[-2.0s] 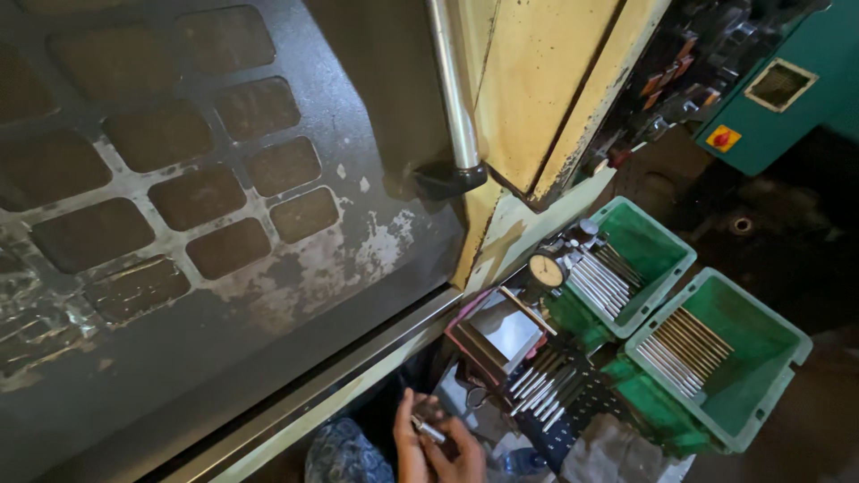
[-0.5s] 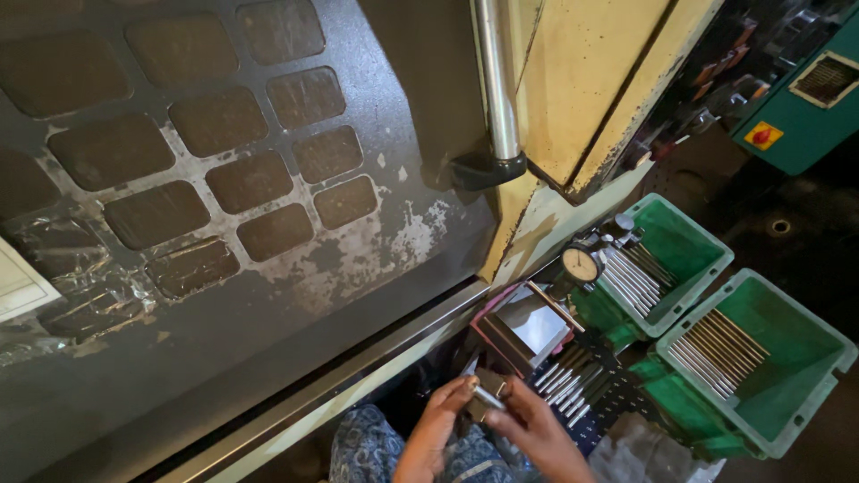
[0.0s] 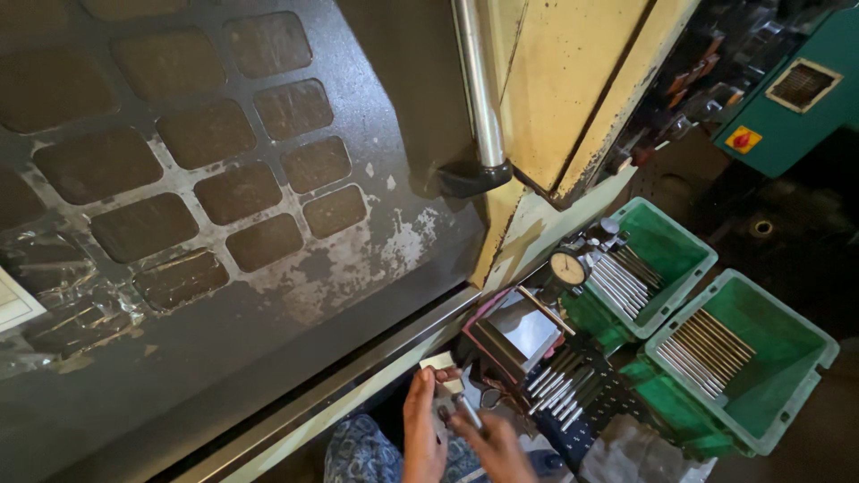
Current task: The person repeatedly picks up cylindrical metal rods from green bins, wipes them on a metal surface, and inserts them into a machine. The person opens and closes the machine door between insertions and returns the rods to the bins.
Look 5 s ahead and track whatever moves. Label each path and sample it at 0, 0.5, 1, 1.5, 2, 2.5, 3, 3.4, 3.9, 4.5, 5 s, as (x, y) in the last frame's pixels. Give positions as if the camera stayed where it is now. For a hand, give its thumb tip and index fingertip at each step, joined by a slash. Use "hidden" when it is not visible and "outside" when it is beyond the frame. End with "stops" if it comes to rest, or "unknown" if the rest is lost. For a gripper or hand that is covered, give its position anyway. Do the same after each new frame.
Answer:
polished steel rod: (467, 409) (521, 397) (505, 395) (476, 388) (480, 393) (517, 381) (465, 405) (465, 411) (563, 318) (565, 311) (550, 321)
small flat metal gauge block: (440, 370) (408, 425) (458, 386) (468, 398) (470, 400) (476, 394) (452, 410) (457, 408) (547, 317) (543, 303) (545, 303)
left hand: (424, 372)/(443, 374) (402, 381)/(412, 369) (440, 376)/(447, 393) (454, 380)/(464, 389) (460, 390)/(472, 389) (462, 383)/(467, 394) (430, 385)/(449, 384) (417, 377)/(447, 374) (443, 387)/(451, 375) (450, 391)/(460, 385) (457, 393)/(464, 390)
right hand: (454, 416)/(455, 415) (506, 387)/(499, 406) (518, 382)/(494, 399) (492, 408)/(490, 387) (491, 416)/(495, 398) (497, 388)/(497, 393) (466, 419)/(474, 405) (463, 434)/(472, 411) (551, 325)/(557, 327) (557, 309)/(569, 305) (536, 331)/(542, 332)

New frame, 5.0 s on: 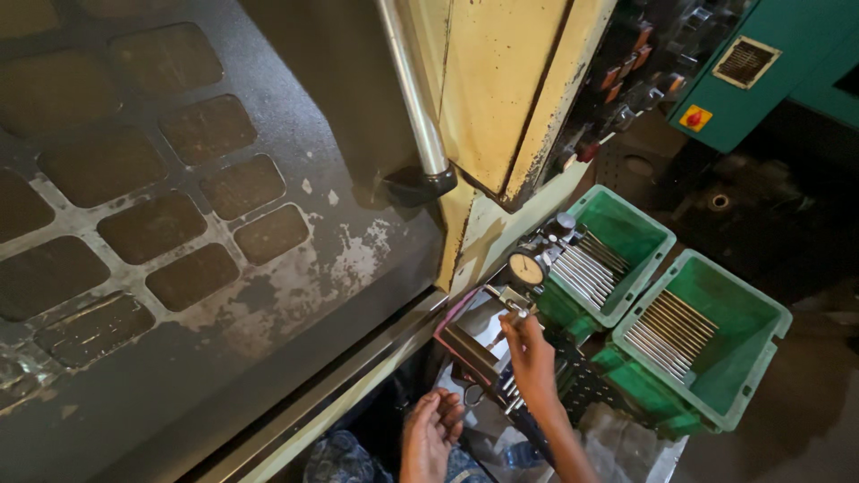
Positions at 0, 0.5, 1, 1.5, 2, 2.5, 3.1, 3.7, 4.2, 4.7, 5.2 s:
polished steel rod: (518, 317) (510, 322) (510, 305) (514, 308) (588, 265) hidden hidden hidden hidden hidden hidden
polished steel rod: hidden hidden hidden hidden hidden hidden hidden (553, 376) (545, 381) (537, 381) (513, 427)
left hand: (433, 398)/(440, 394) (427, 399)/(435, 395) (426, 399)/(436, 395) (425, 399)/(434, 394) (432, 402)/(440, 399) (482, 400)/(490, 397) (521, 410)/(510, 393) (515, 405)/(504, 393) (551, 405)/(525, 370) (533, 394)/(530, 366) (523, 433)/(518, 409)
right hand: (505, 328)/(511, 328) (495, 341)/(499, 332) (498, 314)/(507, 317) (506, 313)/(510, 304) (583, 274)/(590, 267) (581, 298)/(581, 291) (532, 364)/(545, 349) (539, 378)/(550, 386) (552, 368)/(552, 384) (563, 381)/(541, 372) (516, 405)/(499, 380)

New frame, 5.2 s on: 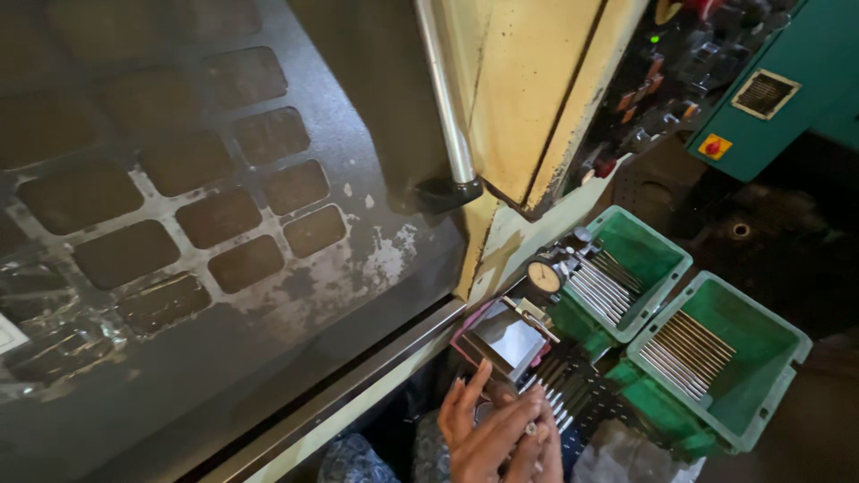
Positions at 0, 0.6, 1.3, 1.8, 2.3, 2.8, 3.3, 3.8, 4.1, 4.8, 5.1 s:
polished steel rod: (532, 428) (514, 371) (320, 168) (321, 172) (322, 173) (322, 174) (320, 175) stops
left hand: (542, 428)/(538, 406) (294, 260)/(267, 229) (236, 163)/(183, 126) (234, 164)/(182, 130) (231, 164)/(180, 131) (233, 160)/(177, 125) (232, 162)/(176, 118) (231, 162)/(176, 122) stops
right hand: (534, 410)/(518, 386) (488, 366)/(485, 346) (298, 162)/(293, 124) (301, 168)/(294, 134) (304, 166)/(294, 133) (307, 168)/(294, 135) (308, 169)/(294, 137) (309, 171)/(295, 137) (311, 173)/(295, 138) stops

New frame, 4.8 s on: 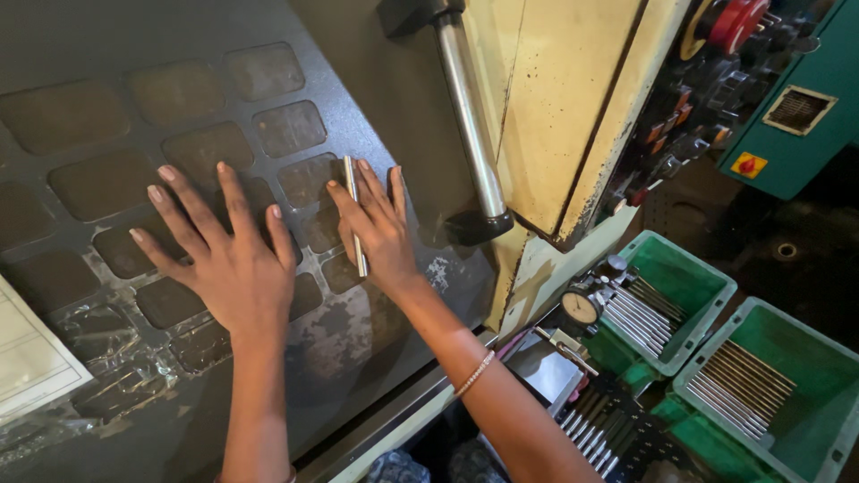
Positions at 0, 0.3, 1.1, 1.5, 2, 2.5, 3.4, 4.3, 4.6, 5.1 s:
left hand: (271, 206)/(225, 168) (272, 207)/(225, 174) (259, 209)/(225, 166) (290, 204)/(225, 165) (282, 227)/(229, 168) (303, 206)/(227, 164) (285, 220)/(230, 166) (293, 206)/(231, 163) (291, 207)/(231, 164) (286, 205)/(232, 164)

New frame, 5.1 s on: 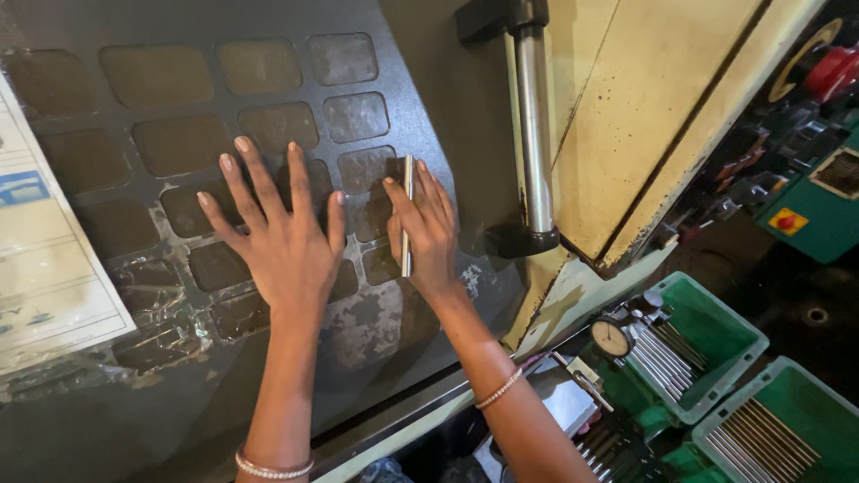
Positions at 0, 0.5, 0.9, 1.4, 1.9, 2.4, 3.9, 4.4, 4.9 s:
left hand: (336, 193)/(292, 147) (336, 192)/(292, 147) (336, 192)/(291, 147) (336, 192)/(292, 147) (336, 192)/(291, 148) (336, 192)/(293, 147) (335, 193)/(291, 148) (315, 194)/(291, 151) (333, 192)/(293, 149)

